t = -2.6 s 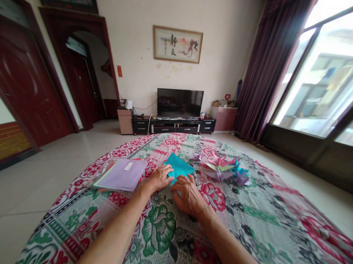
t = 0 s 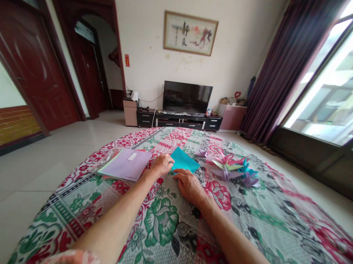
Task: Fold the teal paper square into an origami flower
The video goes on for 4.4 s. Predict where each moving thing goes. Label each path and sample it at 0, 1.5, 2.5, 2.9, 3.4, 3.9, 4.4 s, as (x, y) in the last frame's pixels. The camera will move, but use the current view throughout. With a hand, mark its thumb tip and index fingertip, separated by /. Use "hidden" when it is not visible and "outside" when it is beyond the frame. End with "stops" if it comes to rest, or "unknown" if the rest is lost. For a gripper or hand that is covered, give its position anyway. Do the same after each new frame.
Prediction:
left hand: (171, 162)/(174, 162) (176, 168)/(178, 170) (175, 175)/(181, 170) (175, 173)/(181, 171) (178, 175)/(178, 174) (176, 170)/(180, 171) (174, 170)/(183, 167)
right hand: (179, 180)/(172, 179) (197, 176)/(188, 173) (195, 174)/(192, 176) (190, 164)/(191, 165) (191, 165)/(190, 167) (191, 166)/(192, 161) (187, 163)/(187, 157)

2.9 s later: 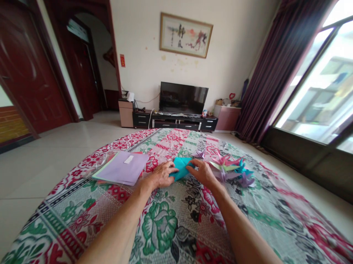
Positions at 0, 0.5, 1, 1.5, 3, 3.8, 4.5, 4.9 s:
right hand: (188, 166)/(189, 168) (189, 167)/(188, 169) (189, 169)/(190, 163) (185, 165)/(184, 159) (187, 173)/(185, 170) (187, 174)/(186, 170) (186, 173)/(184, 168) (185, 176)/(183, 176)

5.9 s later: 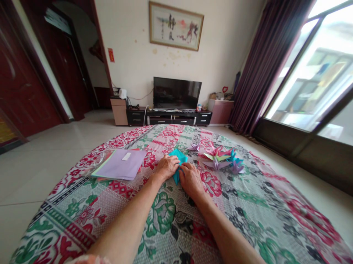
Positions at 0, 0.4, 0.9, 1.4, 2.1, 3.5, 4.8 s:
left hand: (179, 164)/(180, 165) (179, 164)/(181, 164) (181, 166)/(181, 163) (181, 166)/(181, 163) (181, 166)/(182, 164) (178, 165)/(177, 151) (181, 170)/(182, 164)
right hand: (180, 170)/(178, 168) (183, 179)/(178, 176) (182, 184)/(177, 178) (182, 187)/(175, 181) (181, 190)/(173, 183) (183, 191)/(174, 187) (185, 172)/(180, 170)

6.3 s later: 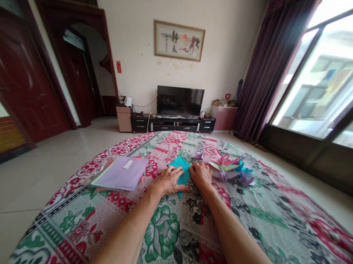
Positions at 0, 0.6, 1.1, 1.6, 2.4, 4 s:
teal paper square: (181, 170) (181, 170) (182, 170) (182, 170) (180, 176) (172, 175)
left hand: (189, 190)/(185, 171) (189, 190)/(186, 172) (188, 195)/(185, 171) (188, 202)/(184, 170) (172, 175)/(181, 164) (164, 160)/(166, 159)
right hand: (190, 167)/(192, 169) (193, 164)/(193, 166) (190, 168)/(193, 165) (190, 175)/(190, 165) (197, 179)/(189, 176) (190, 193)/(189, 190)

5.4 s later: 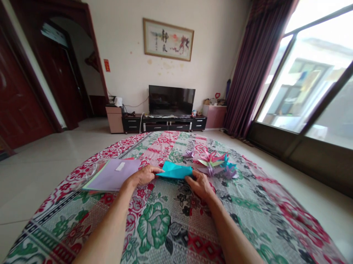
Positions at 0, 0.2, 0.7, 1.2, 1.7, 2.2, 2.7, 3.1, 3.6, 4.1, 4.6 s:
left hand: (155, 178)/(165, 177) (161, 178)/(167, 173) (165, 172)/(167, 173) (164, 181)/(165, 181) (164, 167)/(165, 157) (166, 169)/(168, 169) (166, 170)/(164, 166) (167, 170)/(165, 165) (165, 164)/(166, 164) (163, 163)/(163, 166) (163, 163)/(163, 165)
right hand: (187, 177)/(186, 181) (188, 176)/(186, 179) (188, 173)/(189, 176) (187, 181)/(185, 182) (189, 171)/(192, 164) (188, 173)/(187, 171) (189, 173)/(185, 167) (186, 173)/(185, 168) (186, 170)/(182, 168) (186, 168)/(187, 161) (186, 166)/(189, 160)

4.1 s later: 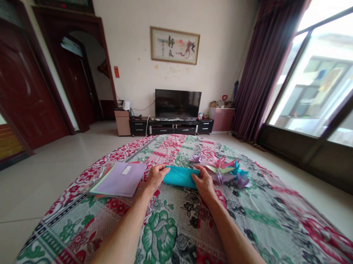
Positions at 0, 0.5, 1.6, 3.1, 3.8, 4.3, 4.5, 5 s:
left hand: (169, 168)/(169, 171) (169, 168)/(168, 170) (168, 168)/(168, 172) (166, 173)/(168, 167) (173, 178)/(172, 180) (176, 184)/(173, 177) stops
right hand: (193, 174)/(194, 166) (194, 172)/(196, 165) (193, 171)/(196, 167) (192, 177)/(190, 167) (182, 183)/(186, 179) (185, 184)/(185, 179) (191, 185)/(189, 180) (198, 185)/(193, 181)

